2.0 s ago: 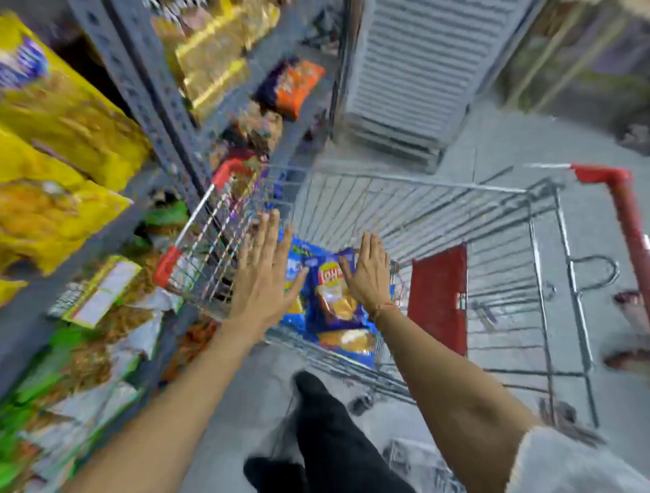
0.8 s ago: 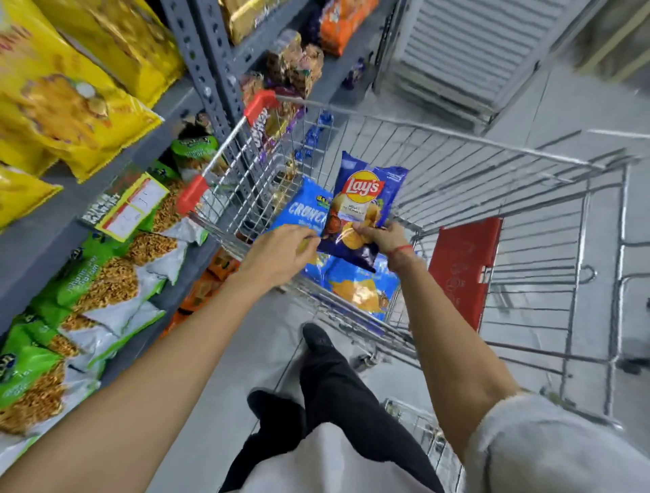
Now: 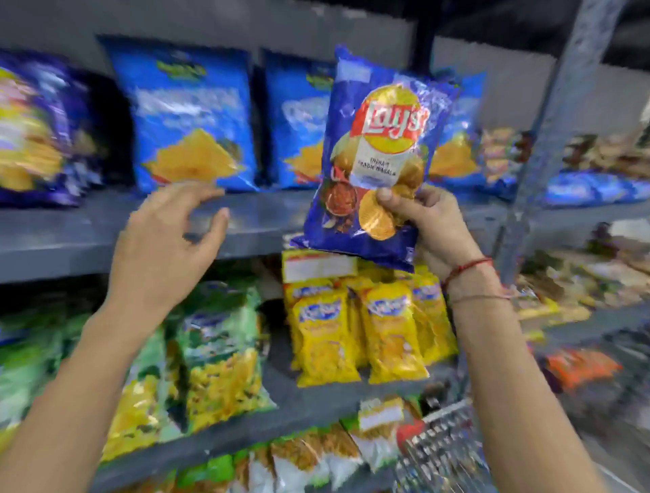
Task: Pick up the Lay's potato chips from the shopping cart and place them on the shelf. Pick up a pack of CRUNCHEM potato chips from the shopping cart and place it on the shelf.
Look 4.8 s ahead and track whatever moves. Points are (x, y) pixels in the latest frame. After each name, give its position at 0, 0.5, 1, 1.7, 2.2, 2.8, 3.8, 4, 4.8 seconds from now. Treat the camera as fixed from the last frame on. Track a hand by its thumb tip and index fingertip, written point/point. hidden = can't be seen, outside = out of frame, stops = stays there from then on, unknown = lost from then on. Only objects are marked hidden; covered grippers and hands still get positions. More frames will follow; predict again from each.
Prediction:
dark blue Lay's chips pack: (379, 163) (90, 129) (25, 146) hidden hidden hidden hidden hidden hidden
blue CRUNCHEM chips pack: outside outside outside outside outside outside outside outside (539, 144)
left hand: (223, 214)/(220, 197) (13, 236)/(7, 240) (3, 240)/(4, 240) (355, 334)/(355, 324) outside/(492, 488) outside/(468, 486) outside outside (499, 214)/(465, 167)
right hand: (374, 195)/(380, 191) (95, 152)/(110, 149) (14, 162)/(55, 167) (388, 260)/(395, 252) outside outside outside outside (587, 156)/(563, 154)

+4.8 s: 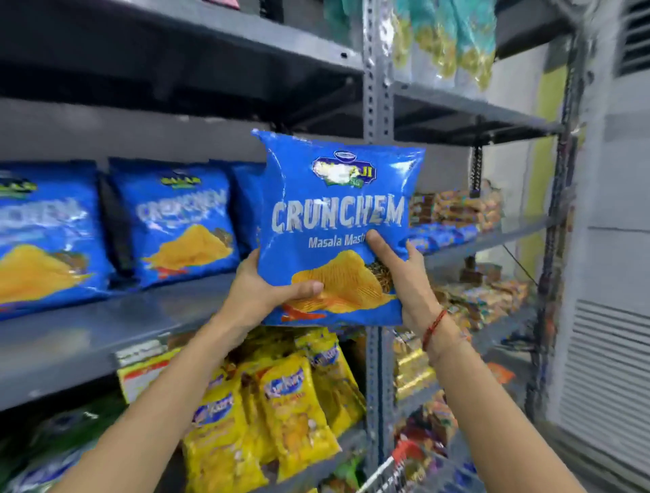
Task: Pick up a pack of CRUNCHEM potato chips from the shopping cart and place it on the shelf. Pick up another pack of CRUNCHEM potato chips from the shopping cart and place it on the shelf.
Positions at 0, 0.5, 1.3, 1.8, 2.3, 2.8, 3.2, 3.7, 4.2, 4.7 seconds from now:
blue CRUNCHEM chips pack: (335, 232) (205, 227) (214, 239) stops
blue CRUNCHEM chips pack: outside outside outside outside outside outside outside outside (410, 360) (120, 230)
left hand: (321, 292)/(297, 251) (197, 261)/(176, 240) (181, 265)/(129, 223) (403, 479)/(397, 447) outside outside outside outside (385, 399)/(359, 361) (89, 291)/(63, 254)
right hand: (364, 240)/(361, 234) (227, 211)/(244, 212) (248, 245)/(269, 230) (439, 486)/(448, 473) outside outside outside outside (419, 370)/(431, 361) (145, 238)/(176, 224)

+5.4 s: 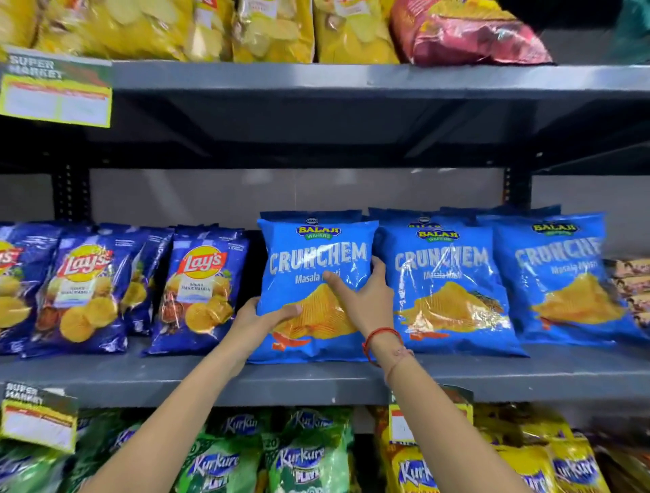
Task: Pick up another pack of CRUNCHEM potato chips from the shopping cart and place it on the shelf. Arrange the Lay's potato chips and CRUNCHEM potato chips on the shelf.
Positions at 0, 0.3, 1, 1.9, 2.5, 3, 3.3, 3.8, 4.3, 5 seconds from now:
dark blue Lay's chips pack: (199, 295) (199, 295) (204, 293) (189, 285) (185, 290) stops
blue CRUNCHEM chips pack: (316, 289) (312, 293) (302, 297) (302, 297) (302, 297) (313, 294) (311, 278) stops
left hand: (303, 309)/(283, 301) (286, 303)/(256, 276) (182, 315)/(164, 291) (149, 321)/(137, 299) (241, 287)/(230, 261) (303, 304)/(281, 293) (298, 296)/(276, 273) (301, 311)/(284, 280) (307, 282)/(259, 245) (436, 298)/(392, 282)
right hand: (326, 272)/(367, 255) (329, 278)/(373, 256) (201, 296)/(246, 280) (191, 294)/(219, 280) (289, 266)/(319, 238) (335, 283)/(366, 282) (325, 273)/(342, 266) (321, 262)/(344, 256) (345, 253)/(387, 227) (467, 282)/(481, 286)

